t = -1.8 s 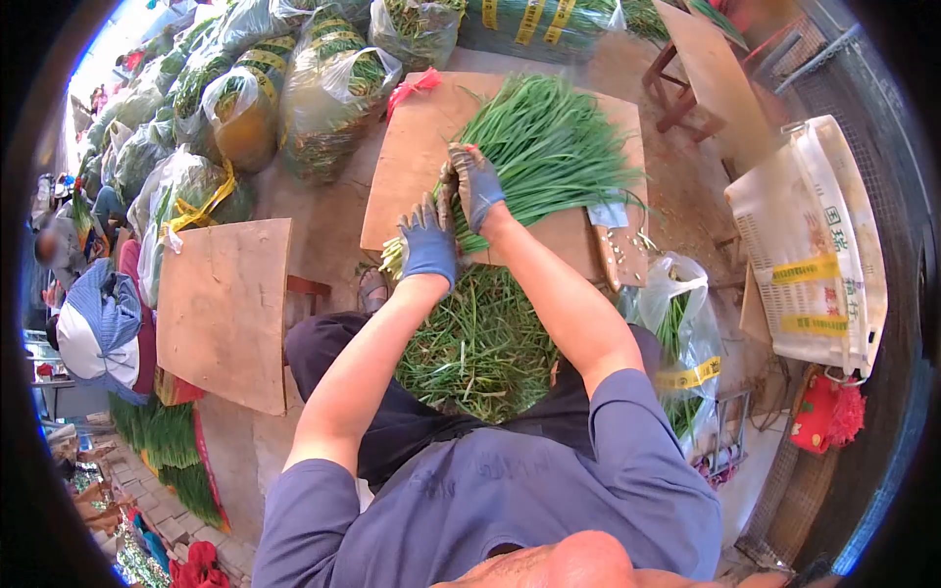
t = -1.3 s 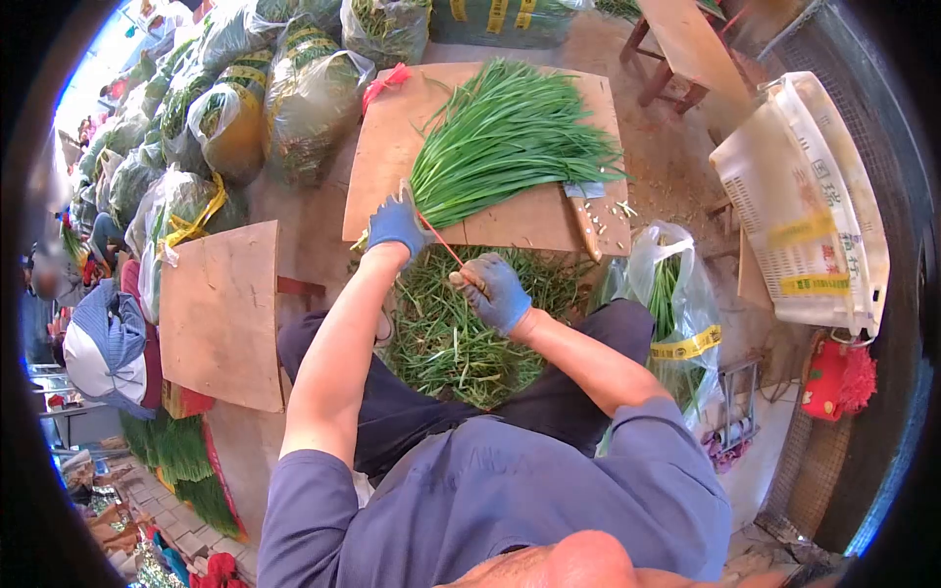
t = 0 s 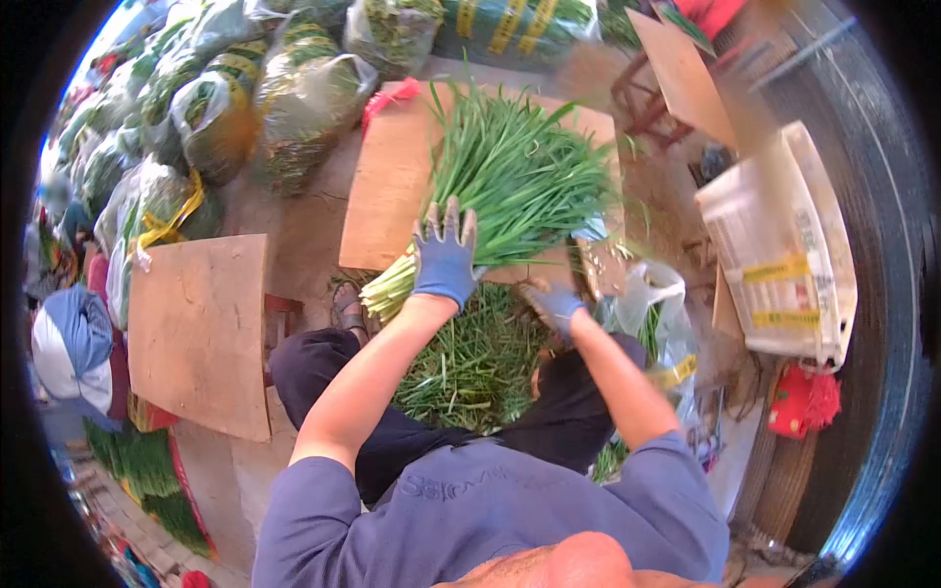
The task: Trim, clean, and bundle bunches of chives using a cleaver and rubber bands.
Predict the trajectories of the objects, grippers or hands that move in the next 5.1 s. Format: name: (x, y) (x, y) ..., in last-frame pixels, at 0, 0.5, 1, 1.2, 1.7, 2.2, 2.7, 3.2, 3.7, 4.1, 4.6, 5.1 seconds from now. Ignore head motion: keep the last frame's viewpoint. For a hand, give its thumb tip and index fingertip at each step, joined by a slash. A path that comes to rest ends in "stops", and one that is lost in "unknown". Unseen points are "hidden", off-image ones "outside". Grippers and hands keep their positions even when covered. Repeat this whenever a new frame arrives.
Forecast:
bunch of cleaned chives with pale stems: (497, 194) (501, 188) (495, 177) (498, 177) (509, 192) (510, 192) (515, 196) (528, 197) (532, 204) (529, 202) (526, 199) (509, 199)
left hand: (483, 266)/(470, 211) (482, 266)/(476, 210) (480, 271)/(476, 211) (482, 269)/(475, 210) (493, 277)/(485, 220) (496, 279)/(486, 224) (494, 286)/(490, 228) (501, 282)/(490, 226) (503, 286)/(494, 230) unknown
right hand: (518, 284)/(513, 289) (576, 141)/(576, 132) (548, 132)/(547, 124) (592, 94)/(597, 94) (591, 134)/(603, 129) (674, 139)/(680, 140) (543, 169)/(550, 164) (702, 150)/(713, 149) (566, 172)/(563, 165) (554, 168)/(556, 164) (627, 174)/(625, 166) (581, 190)/(582, 189)

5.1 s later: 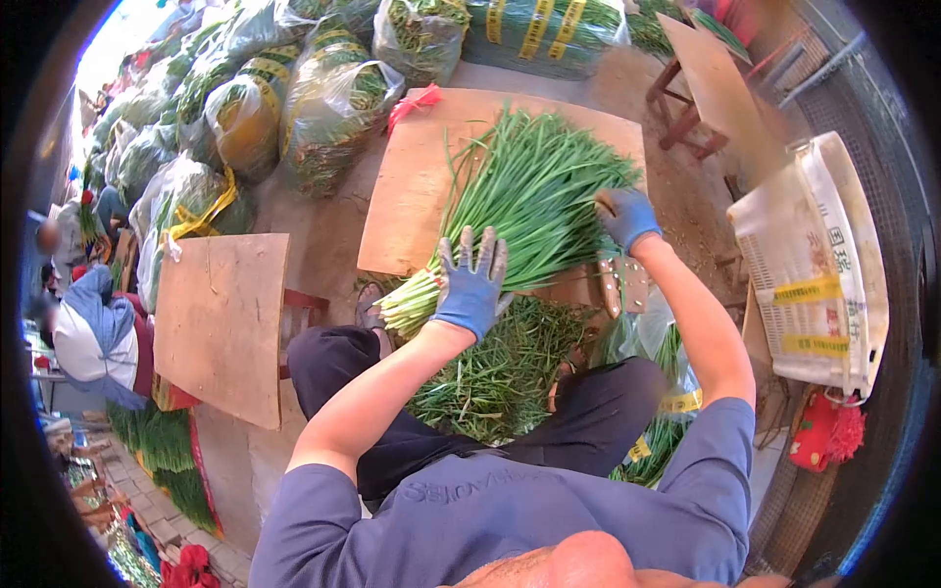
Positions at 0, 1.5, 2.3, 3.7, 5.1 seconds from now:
bunch of cleaned chives with pale stems: (518, 209) (475, 239) (473, 194) (478, 187) outside
red rubber band: hidden (539, 237) hidden hidden outside
cleaver with wooden handle: (609, 269) (651, 268) (580, 249) (579, 207) (603, 211)
left hand: (510, 295)/(501, 240) (546, 335)/(554, 292) (549, 236)/(568, 184) (551, 238)/(554, 205) (815, 573)/(837, 543)
right hand: (600, 201)/(601, 199) (621, 323)/(633, 301) (566, 291)/(585, 270) (578, 244)/(577, 242) outside

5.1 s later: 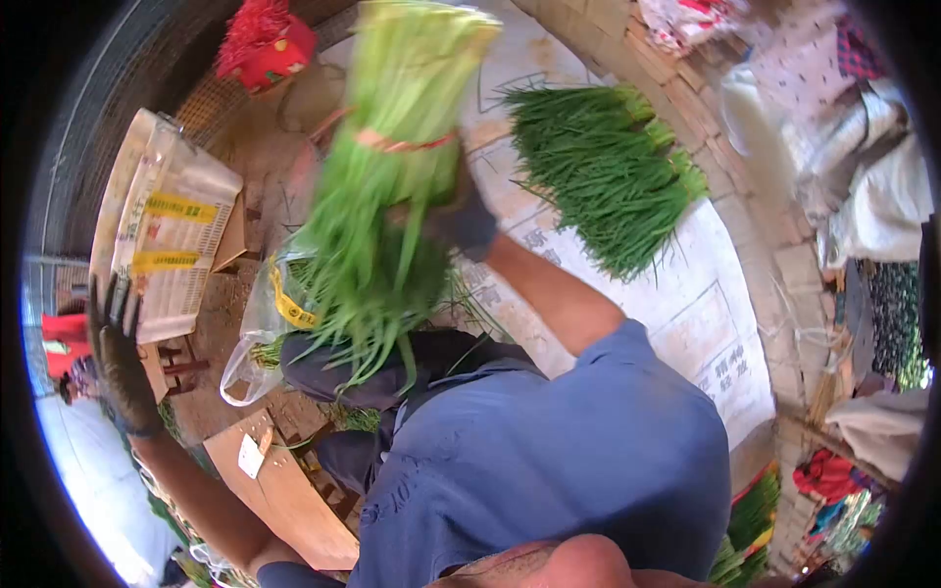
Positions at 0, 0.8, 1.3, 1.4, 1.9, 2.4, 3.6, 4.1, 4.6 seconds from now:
bunch of cleaned chives with pale stems: (390, 184) (667, 254) (655, 253) (655, 253) (655, 253) (655, 253) hidden hidden hidden
clear plastic bag of chives with yellow tape: (282, 306) (282, 306) (282, 306) (282, 306) (320, 303) (257, 334) (247, 335) (232, 354) (231, 369)
left hand: (102, 329)/(97, 284) (158, 400)/(159, 392) (233, 475)/(227, 469) (239, 469)/(236, 463) (226, 398)/(205, 400) (179, 388)/(179, 376) (190, 396)/(195, 384) (192, 404)/(196, 391) (197, 410)/(201, 401)
right hand: (400, 229)/(411, 144) (693, 220)/(706, 220) (491, 336)/(489, 330) (494, 334)/(493, 328) (290, 352)/(281, 347) (283, 379)/(256, 352) (261, 369)/(255, 353) (260, 381)/(259, 371) (248, 338)/(248, 327)

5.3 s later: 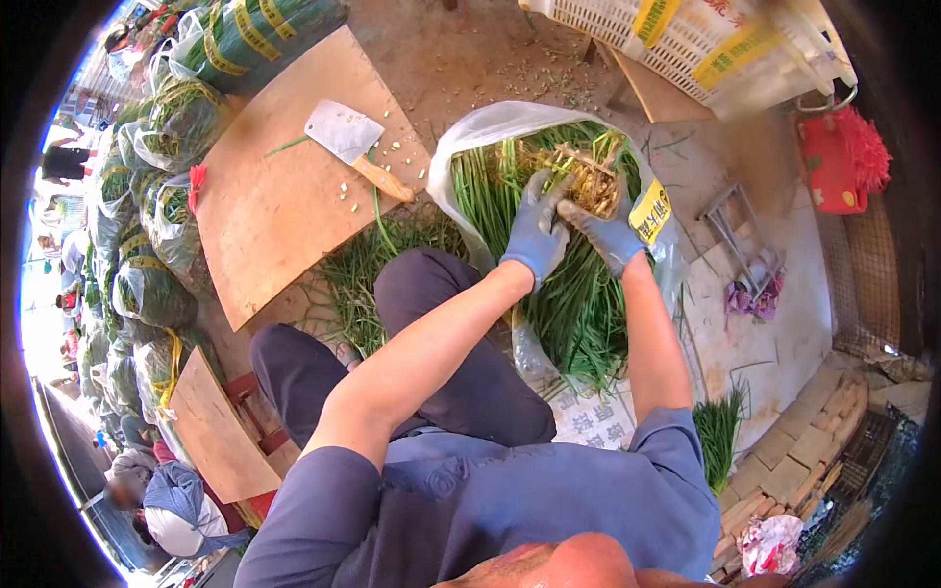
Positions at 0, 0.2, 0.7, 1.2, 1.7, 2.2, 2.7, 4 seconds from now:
clear plastic bag of chives with yellow tape: (559, 235) (559, 235) (559, 235) (541, 227) (562, 238) stops
bunch of untrimmed chives with brownish ends: (581, 243) (588, 245) (584, 247) (616, 233) (794, 341) hidden (255, 328) (245, 302)
left hand: (566, 216)/(568, 181) (562, 208)/(551, 169) (582, 188)/(584, 165) (506, 158)/(493, 154) (527, 159)/(500, 140) outside/(767, 430) (198, 327)/(234, 280) (281, 361)/(278, 310)
right hand: (569, 202)/(582, 176) (591, 196)/(608, 171) (600, 197)/(610, 180) (650, 211)/(663, 192) unknown

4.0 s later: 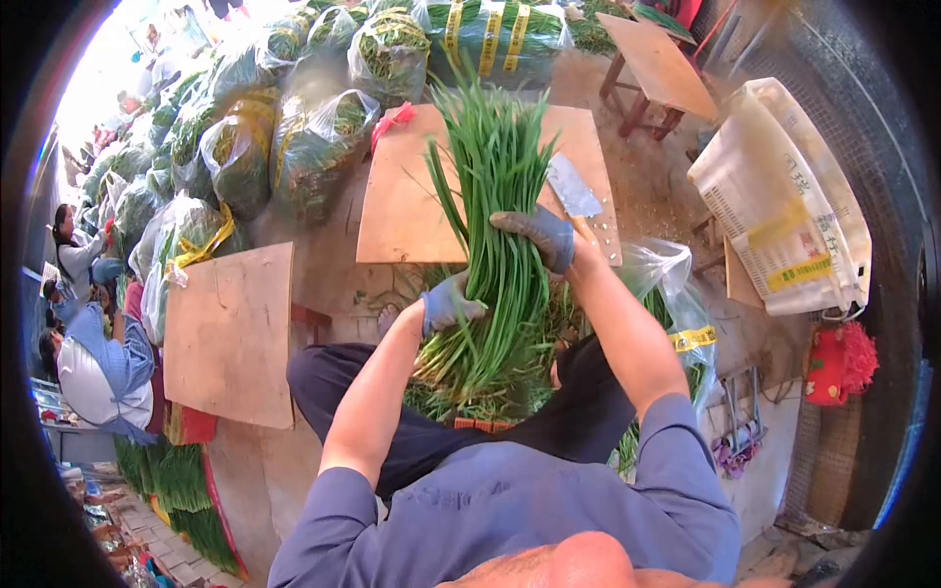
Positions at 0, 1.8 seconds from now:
bunch of untrimmed chives with brownish ends: (493, 250) (460, 305)
left hand: (490, 315)/(496, 276) (455, 292)/(463, 286)
right hand: (495, 219)/(483, 213) (557, 318)/(558, 290)

